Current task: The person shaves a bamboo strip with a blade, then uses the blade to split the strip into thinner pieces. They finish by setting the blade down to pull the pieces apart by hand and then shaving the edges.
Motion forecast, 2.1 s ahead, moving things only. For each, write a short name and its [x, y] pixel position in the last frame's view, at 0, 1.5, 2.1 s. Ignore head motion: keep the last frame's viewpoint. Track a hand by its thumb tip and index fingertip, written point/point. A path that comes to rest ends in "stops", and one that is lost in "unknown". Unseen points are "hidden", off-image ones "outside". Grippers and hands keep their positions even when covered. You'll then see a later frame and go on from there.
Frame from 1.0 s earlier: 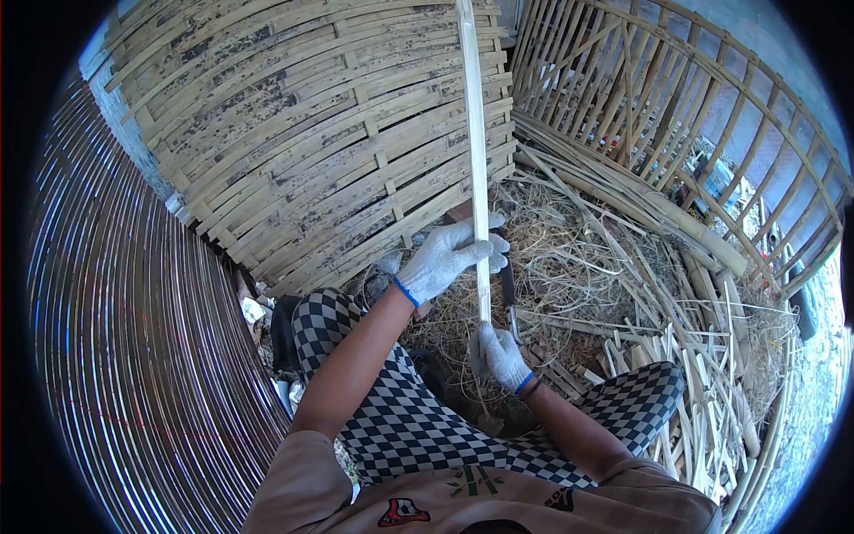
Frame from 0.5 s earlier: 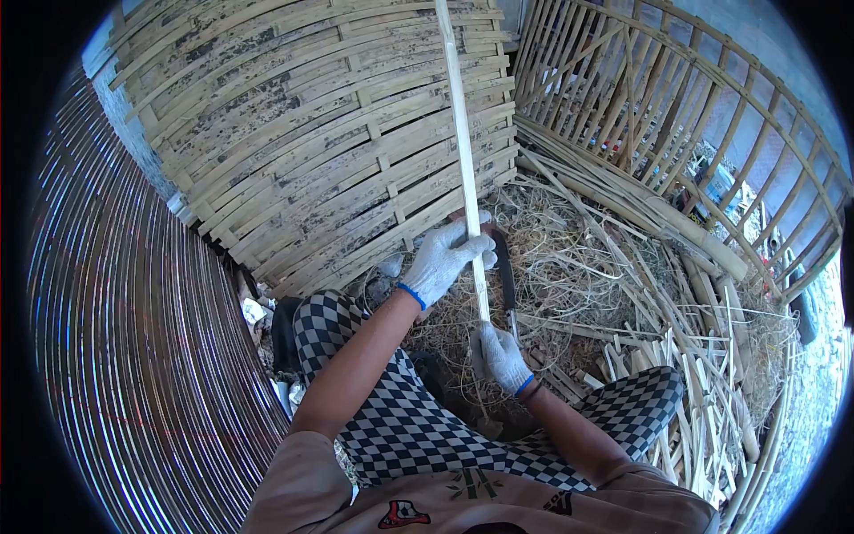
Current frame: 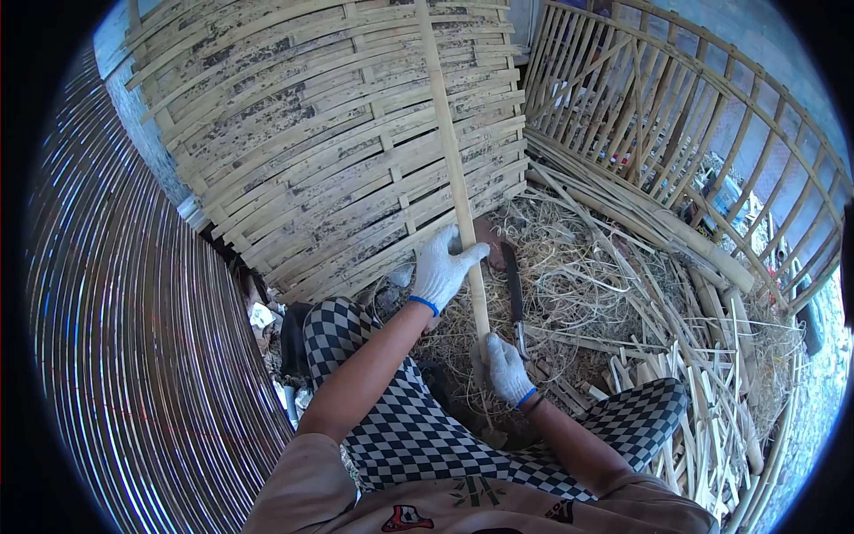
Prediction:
long pale bamboo strip: [452, 163] [414, 130] [418, 145]
left hand: [486, 248]/[473, 243] [422, 58]/[391, 27] [431, 84]/[402, 49]
right hand: [492, 336]/[476, 356] [472, 308]/[470, 326] [467, 314]/[465, 335]

